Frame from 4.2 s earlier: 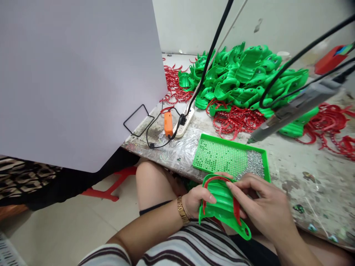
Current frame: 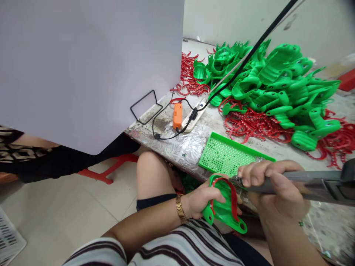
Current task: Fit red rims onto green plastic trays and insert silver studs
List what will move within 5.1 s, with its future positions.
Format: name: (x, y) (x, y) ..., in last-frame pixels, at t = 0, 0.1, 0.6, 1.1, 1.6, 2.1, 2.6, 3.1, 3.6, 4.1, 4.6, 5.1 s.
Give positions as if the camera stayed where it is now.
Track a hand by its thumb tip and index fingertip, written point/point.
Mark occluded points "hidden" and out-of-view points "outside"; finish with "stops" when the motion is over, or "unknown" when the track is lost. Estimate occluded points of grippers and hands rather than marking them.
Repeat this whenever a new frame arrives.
green plastic tray: (223, 205) (223, 210) (219, 209) (218, 203) (218, 196) (219, 195) (219, 197) (219, 196) (220, 196) (214, 194) (212, 189) (213, 188)
red U-shaped rim: (226, 180) (226, 184) (222, 184) (221, 179) (220, 174) (219, 171) (219, 172) (219, 170) (220, 172) (215, 171) (212, 167) (212, 165)
gray electric screwdriver: (302, 185) (308, 188) (305, 157) (289, 153) (290, 155) (316, 208) (313, 212) (310, 213) (311, 211) (310, 170) (291, 163) (315, 179)
left hand: (222, 202)/(230, 179) (223, 205)/(239, 189) (216, 202)/(234, 191) (216, 195)/(235, 192) (215, 190)/(232, 176) (217, 188)/(233, 179) (219, 192)/(230, 174) (221, 193)/(228, 174) (220, 191)/(229, 175) (215, 189)/(222, 174) (213, 184)/(223, 171) (215, 182)/(221, 169)
right hand: (271, 178)/(270, 181) (286, 192)/(269, 180) (264, 157)/(267, 154) (250, 153)/(253, 155) (249, 152)/(253, 155) (347, 218)/(303, 201) (301, 216)/(284, 203) (291, 212)/(278, 203) (296, 214)/(279, 203) (260, 165)/(266, 164) (246, 161)/(251, 162) (278, 174)/(276, 170)

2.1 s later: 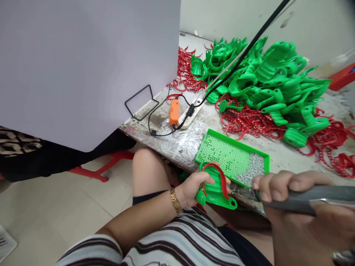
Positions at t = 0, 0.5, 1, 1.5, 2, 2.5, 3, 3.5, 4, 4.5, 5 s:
green plastic tray: (215, 189) (215, 191) (215, 190) (215, 191) (210, 189) (208, 184) (209, 183) (216, 187) stops
red U-shaped rim: (215, 166) (215, 167) (215, 166) (216, 167) (211, 166) (209, 162) (209, 161) (216, 165) (220, 165) stops
gray electric screwdriver: (308, 199) (306, 203) (303, 205) (303, 202) (302, 163) (284, 158) (307, 172) (303, 223) (303, 230) stops
left hand: (213, 183)/(228, 174) (215, 187)/(225, 169) (217, 187)/(224, 169) (216, 185)/(225, 170) (211, 184)/(217, 169) (209, 179)/(219, 167) (211, 177)/(217, 164) (218, 172)/(227, 172) (222, 174)/(230, 175) (221, 174)/(230, 171) (222, 174)/(227, 164)
right hand: (338, 208)/(295, 193) (294, 208)/(277, 196) (285, 204)/(272, 195) (289, 206)/(273, 196) (255, 160)/(261, 159) (242, 156)/(246, 157) (273, 168)/(271, 164) outside/(306, 222) unknown

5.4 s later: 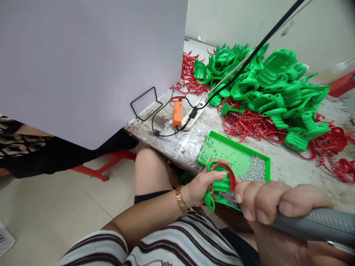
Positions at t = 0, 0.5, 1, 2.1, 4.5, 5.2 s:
green plastic tray: (220, 186) (216, 198) (213, 208) hidden hidden hidden
red U-shaped rim: (223, 165) (220, 176) (218, 185) hidden hidden hidden
gray electric screwdriver: (302, 219) (304, 217) (310, 202) (329, 117) stops
green plastic tray: (296, 142) (296, 142) (296, 142) (315, 133) (226, 195) (261, 212)
green plastic tray: (314, 129) (314, 129) (314, 129) hidden hidden (323, 172)
right hand: outside/(288, 220) (302, 230)/(282, 211) (339, 226)/(290, 199) (286, 133)/(291, 132) unknown

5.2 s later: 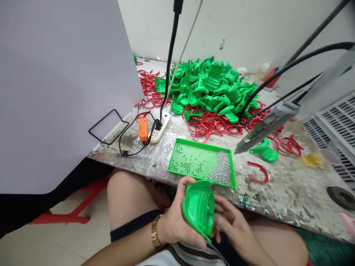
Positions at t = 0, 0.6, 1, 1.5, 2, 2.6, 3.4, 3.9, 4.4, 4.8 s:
gray electric screwdriver: (266, 127) (266, 127) (266, 127) (266, 127) (266, 127) (266, 127) (266, 127) (219, 119) (209, 146) (206, 147)
green plastic tray: (200, 209) (196, 218) (194, 209) (194, 215) (195, 214) (194, 213) (189, 208) (185, 200) (182, 195) (182, 194)
red U-shaped rim: (264, 172) (262, 173) (234, 184) (188, 192) (189, 193) (188, 192) (182, 186) (174, 179) (169, 176) (168, 175)
left hand: (193, 250)/(193, 187) (189, 192)/(210, 190) (182, 179)/(207, 187) (184, 191)/(212, 202) (181, 190)/(207, 188) (180, 190)/(206, 187) (184, 213)/(202, 183) (180, 204)/(196, 178) (179, 198)/(193, 174) (178, 196)/(192, 174)
right hand: (223, 211)/(212, 195) (263, 173)/(267, 176) (240, 182)/(239, 179) (205, 195)/(196, 190) (207, 198)/(207, 201) (205, 197)/(206, 201) (228, 169)/(240, 166) (207, 134)/(210, 130) (201, 150)/(206, 151) (199, 152)/(205, 151)

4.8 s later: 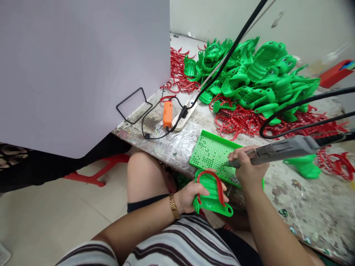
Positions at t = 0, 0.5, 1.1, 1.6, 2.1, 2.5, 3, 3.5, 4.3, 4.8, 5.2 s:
gray electric screwdriver: (273, 151) (304, 159) hidden hidden hidden (309, 176) (271, 163) (271, 164) (296, 226) (292, 225) (287, 220)
green plastic tray: (210, 192) (212, 194) (218, 205) (218, 206) (217, 205) (212, 208) (206, 195) (206, 194) stops
red U-shaped rim: (211, 173) (213, 174) (221, 183) (222, 183) (221, 183) (214, 186) (207, 175) (207, 174) (205, 170) stops
left hand: (208, 194)/(223, 173) (210, 196)/(227, 180) (218, 211)/(232, 194) (218, 212)/(227, 182) (217, 211)/(227, 184) (209, 211)/(224, 189) (205, 197)/(218, 177) (204, 196)/(218, 176) (206, 194)/(215, 173) (209, 197)/(214, 169) (209, 196)/(213, 168)
right hand: (238, 151)/(243, 152) (252, 154)/(255, 154) (303, 211)/(279, 183) (278, 197)/(270, 180) (266, 185)/(263, 179) (287, 178)/(272, 163) (237, 163)/(241, 159) (234, 160)/(239, 160) (297, 228)/(273, 199) (273, 217)/(260, 196) (260, 203)/(255, 196)

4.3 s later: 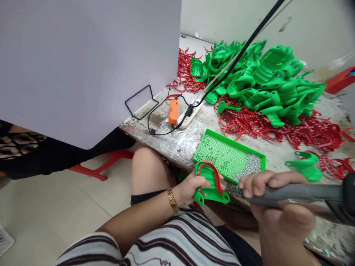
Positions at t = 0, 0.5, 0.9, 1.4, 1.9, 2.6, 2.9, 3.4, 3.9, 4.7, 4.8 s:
gray electric screwdriver: (300, 197) (296, 196) (293, 194) (303, 174) (276, 161) (269, 158) (290, 164) (289, 205) (287, 203) (289, 203) (290, 207)
left hand: (211, 186)/(219, 169) (213, 189)/(219, 164) (213, 189)/(217, 164) (209, 187)/(211, 163) (208, 184)/(212, 165) (209, 184)/(212, 163) (210, 176)/(213, 164) (206, 167)/(216, 166) (209, 170)/(217, 167) (213, 170)/(219, 171) (213, 172)/(220, 180)
right hand: (299, 210)/(277, 189) (276, 202)/(264, 187) (264, 192)/(259, 187) (279, 177)/(270, 167) (239, 161)/(244, 159) (232, 157)/(238, 158) (248, 162)/(250, 159) (344, 260)/(269, 199) outside/(264, 200) (268, 211)/(254, 197) (264, 218)/(247, 198)

